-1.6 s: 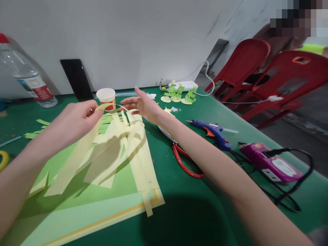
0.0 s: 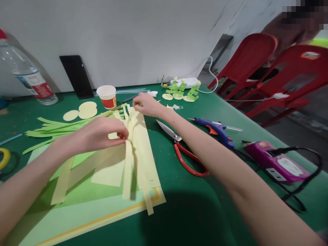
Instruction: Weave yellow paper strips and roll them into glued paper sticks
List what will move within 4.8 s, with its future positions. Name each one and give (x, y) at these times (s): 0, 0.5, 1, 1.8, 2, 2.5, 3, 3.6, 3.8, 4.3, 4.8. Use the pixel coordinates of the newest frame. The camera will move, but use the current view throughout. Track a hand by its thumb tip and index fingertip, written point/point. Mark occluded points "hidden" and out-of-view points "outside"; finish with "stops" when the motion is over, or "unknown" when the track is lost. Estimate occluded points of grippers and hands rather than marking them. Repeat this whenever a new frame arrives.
long wide yellow paper strip: (67, 166) (70, 158) (89, 149) (135, 149) (134, 142) (130, 147) (129, 150) (122, 177) (118, 179) (119, 181) (129, 183)
narrow yellow paper strip: (129, 147) (136, 151) (129, 153) stops
left hand: (124, 140)/(124, 143) (108, 120)/(104, 118) (117, 118)/(112, 124) (165, 140)/(169, 130) (164, 143)/(168, 135) (157, 151)/(160, 145) (158, 146)/(162, 146) (158, 143)/(157, 149) (158, 145)/(157, 149) (157, 145)/(153, 148) (155, 136)/(159, 140)
right hand: (131, 109)/(133, 109) (127, 116)/(124, 117) (132, 105)/(130, 106) (171, 129)/(168, 129) (173, 132)/(174, 133) (163, 144)/(167, 145) (162, 144)/(167, 149) (160, 146)/(165, 151) (159, 146)/(164, 151) (159, 147)/(161, 150) (158, 141)/(160, 145)

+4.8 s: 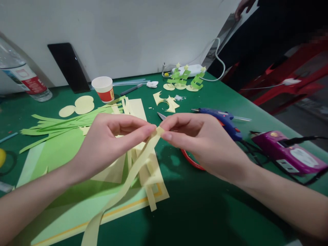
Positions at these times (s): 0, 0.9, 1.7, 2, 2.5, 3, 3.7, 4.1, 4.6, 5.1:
long wide yellow paper strip: (126, 186) (130, 181) (135, 166) (131, 162) (121, 159) (138, 170) (134, 189) (129, 188) (133, 183) (132, 187)
left hand: (155, 131)/(159, 135) (159, 139)/(160, 152) (152, 134)/(159, 141) (156, 141)/(158, 148) (154, 135)/(153, 144) (167, 158)/(165, 170) (170, 178)/(164, 191) (170, 178)/(162, 187) (163, 179)/(159, 187) (162, 179)/(158, 186)
right hand: (159, 136)/(161, 141) (162, 130)/(167, 136) (176, 116)/(191, 122) (176, 113)/(190, 120) (179, 112)/(193, 117) (189, 141)/(196, 146) (166, 171)/(164, 175) (165, 171)/(165, 176) (194, 167)/(199, 171) (163, 170)/(162, 173)

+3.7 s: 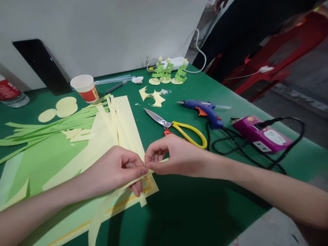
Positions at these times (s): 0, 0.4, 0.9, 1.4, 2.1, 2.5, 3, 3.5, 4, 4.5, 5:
long wide yellow paper strip: (118, 191) (112, 190) (117, 185) (117, 189) (117, 194) (116, 188) (120, 196) (116, 191) (122, 178) (132, 186) (138, 183)
left hand: (153, 175)/(148, 188) (153, 175)/(146, 185) (147, 176)/(142, 185) (148, 177)/(143, 184) (145, 171)/(143, 184) (144, 166)/(142, 179) (150, 172)/(147, 184) (145, 166)/(141, 179) (148, 155)/(149, 166) (149, 159)/(158, 166) (148, 167)/(154, 186)
right hand: (150, 168)/(149, 172) (148, 169)/(149, 173) (178, 160)/(182, 163) (148, 167)/(148, 170) (147, 171)/(147, 170) (176, 147)/(174, 147) (152, 168)/(151, 171) (171, 152)/(169, 154) (161, 134)/(157, 152) (146, 154)/(159, 161) (155, 136)/(170, 146)

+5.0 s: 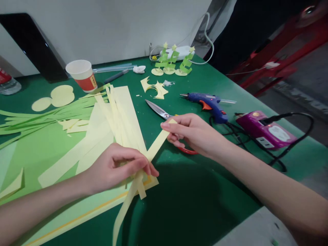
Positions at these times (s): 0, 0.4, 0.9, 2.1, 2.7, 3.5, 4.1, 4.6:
long wide yellow paper strip: (138, 176) (142, 167) (134, 157) (141, 141) (138, 143) (136, 141) (138, 143) (136, 140)
left hand: (150, 160)/(156, 179) (146, 160)/(150, 183) (137, 149)/(137, 169) (145, 149)/(153, 157) (143, 148)/(153, 158) (140, 147)/(145, 153) (143, 149)/(147, 157) (142, 149)/(144, 144)
right hand: (158, 128)/(174, 138) (172, 111)/(188, 123) (189, 125)/(162, 128) (150, 124)/(161, 129) (150, 126)/(163, 133) (135, 152)/(143, 145) (141, 141)/(150, 144) (142, 131)/(146, 135)

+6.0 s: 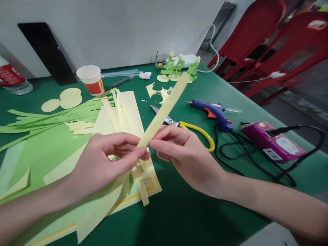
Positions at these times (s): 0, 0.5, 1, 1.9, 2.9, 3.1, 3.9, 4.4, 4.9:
long wide yellow paper strip: (141, 147) (137, 160) (135, 164) (134, 151) (145, 147) (149, 144) (212, 101) (218, 82) (260, 54)
left hand: (147, 152)/(150, 155) (151, 158)/(146, 171) (153, 154)/(151, 161) (149, 149)/(152, 157) (150, 155)/(150, 165) (149, 157)/(152, 166) (150, 152)/(154, 161) (148, 143)/(153, 149) (125, 114)/(132, 114)
right hand: (147, 146)/(154, 147) (153, 137)/(161, 139) (169, 103)/(167, 107) (154, 131)/(164, 133) (149, 148)/(153, 151) (153, 145)/(160, 147) (188, 115)/(210, 122) (216, 87)/(230, 90) (274, 42)/(288, 73)

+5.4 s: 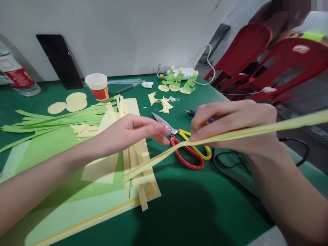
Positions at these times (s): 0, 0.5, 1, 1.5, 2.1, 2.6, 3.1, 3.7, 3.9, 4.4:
long wide yellow paper strip: (225, 136) (176, 152) (160, 152) (165, 143) (157, 148) (164, 151) (152, 147) (150, 149) (147, 142) (130, 130)
left hand: (166, 126)/(174, 138) (155, 149)/(154, 153) (157, 153)/(154, 156) (136, 149)/(134, 155) (145, 149)/(151, 152) (141, 146)/(143, 150) (148, 149)/(148, 150) (146, 151)/(144, 162) (135, 140)/(134, 151) (112, 124)/(111, 129)
right hand: (196, 138)/(189, 142) (205, 121)/(185, 126) (161, 150)/(161, 157) (183, 140)/(186, 146) (153, 148)/(150, 155) (157, 151)/(155, 158) (158, 147)/(155, 151) (157, 150)/(155, 154) (167, 147)/(166, 150) (199, 148)/(198, 152)

